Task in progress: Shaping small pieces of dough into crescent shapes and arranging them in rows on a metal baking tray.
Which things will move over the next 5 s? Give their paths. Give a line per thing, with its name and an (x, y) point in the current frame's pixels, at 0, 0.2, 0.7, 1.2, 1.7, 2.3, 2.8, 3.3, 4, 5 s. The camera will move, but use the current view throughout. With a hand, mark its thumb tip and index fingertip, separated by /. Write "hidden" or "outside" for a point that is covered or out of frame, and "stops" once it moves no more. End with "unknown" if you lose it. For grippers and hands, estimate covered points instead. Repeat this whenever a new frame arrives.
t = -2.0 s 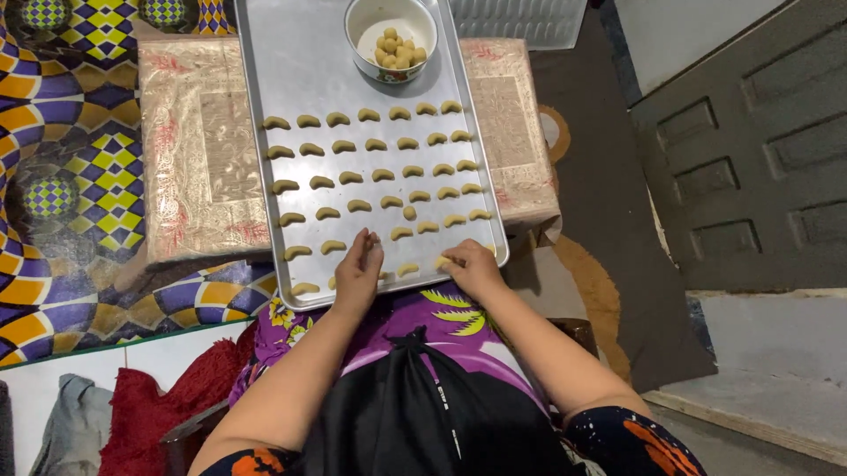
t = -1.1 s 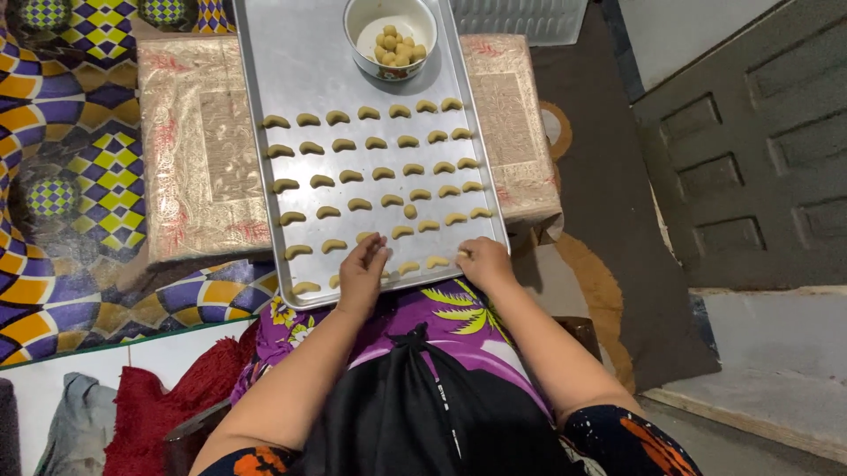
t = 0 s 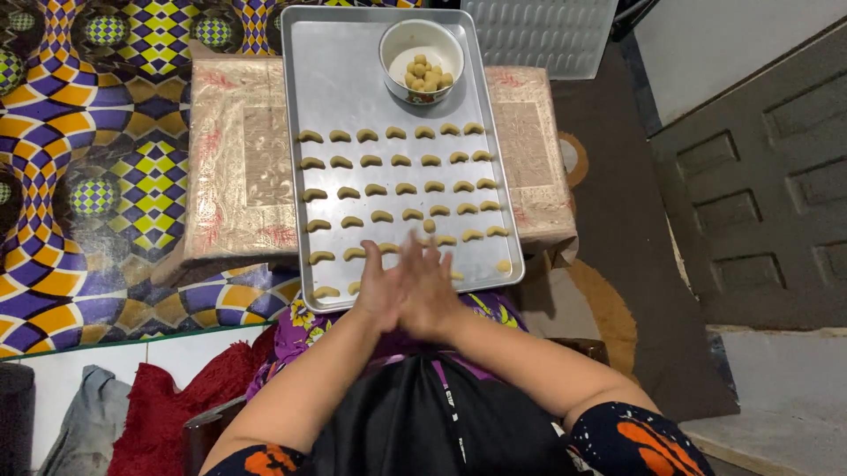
small yellow dough piece: hidden hidden hidden hidden hidden (408, 293) (416, 278) (450, 274) (485, 269) (484, 272)
left hand: (358, 239)/(428, 246) (369, 244)/(434, 254) (366, 238)/(422, 239) (369, 249)/(434, 258) (366, 235)/(418, 224) (363, 250)/(421, 238) (359, 245)/(428, 241) (412, 248)/(420, 250) (403, 265)/(392, 242) (396, 262)/(391, 248)
right hand: (386, 316)/(397, 249) (388, 298)/(408, 233) (381, 331)/(404, 243) (395, 277)/(427, 217) (378, 323)/(410, 238) (393, 288)/(430, 223) (418, 288)/(419, 271) (418, 294)/(418, 291) (481, 276)/(479, 266) (492, 274)/(493, 266)

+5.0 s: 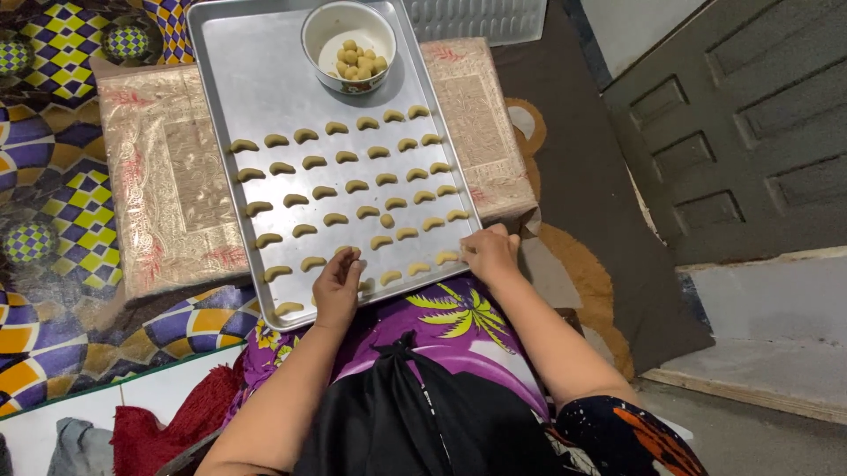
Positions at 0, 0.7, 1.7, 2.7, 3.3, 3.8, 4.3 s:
left hand: (358, 264)/(351, 250) (336, 248)/(390, 254) (311, 254)/(374, 245) (335, 259)/(376, 254) (333, 257)/(396, 247) (341, 299)/(356, 254) (311, 266)/(376, 243)
right hand: (460, 258)/(461, 249) (369, 283)/(363, 260) (354, 337)/(352, 256) (337, 323)/(357, 237) (349, 294)/(374, 221) (347, 306)/(365, 230) (351, 263)/(382, 207)

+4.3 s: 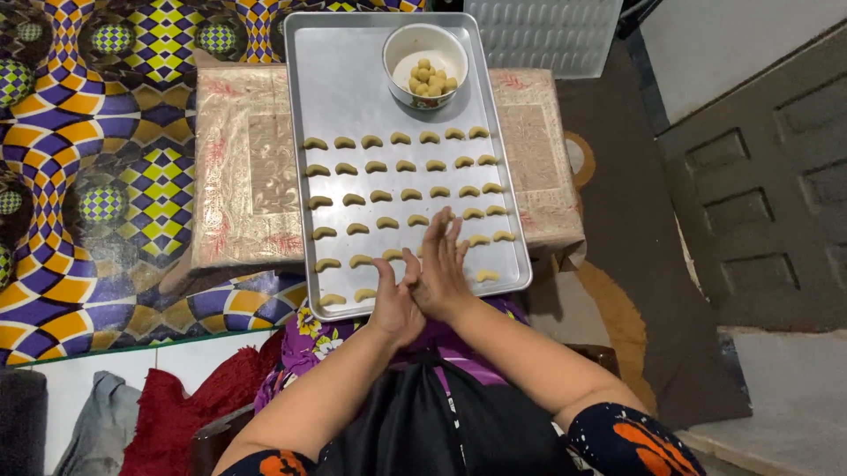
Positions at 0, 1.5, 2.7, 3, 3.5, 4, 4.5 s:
small yellow dough piece: hidden (424, 294) (507, 268) (505, 269) (508, 269) stops
left hand: (363, 258)/(422, 247) (371, 253)/(421, 245) (394, 272)/(384, 251) (391, 272)/(385, 255) stops
right hand: (397, 261)/(434, 213) (424, 302)/(422, 288) (507, 272)/(505, 263) (505, 274)/(503, 267) (490, 281)/(487, 269) (482, 285)/(481, 270) (458, 291)/(457, 281)

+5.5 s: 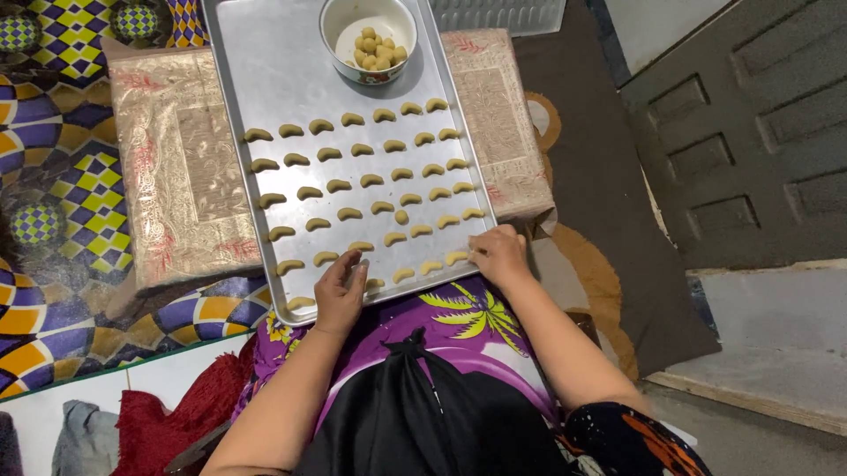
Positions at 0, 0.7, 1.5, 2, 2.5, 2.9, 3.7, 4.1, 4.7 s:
left hand: (364, 267)/(358, 251) (292, 265)/(285, 252) (302, 264)/(295, 254) (320, 265)/(307, 248) (333, 283)/(317, 250) (331, 291)/(313, 255) (327, 289)/(314, 255) (330, 286)/(316, 254) (308, 271)/(298, 257)
right hand: (469, 258)/(467, 242) (440, 269)/(437, 260) (379, 286)/(376, 273) (405, 276)/(402, 265) (370, 251)/(366, 234) (362, 243)/(363, 226) (359, 223)/(354, 204) (402, 248)/(398, 244) (491, 206)/(505, 196)

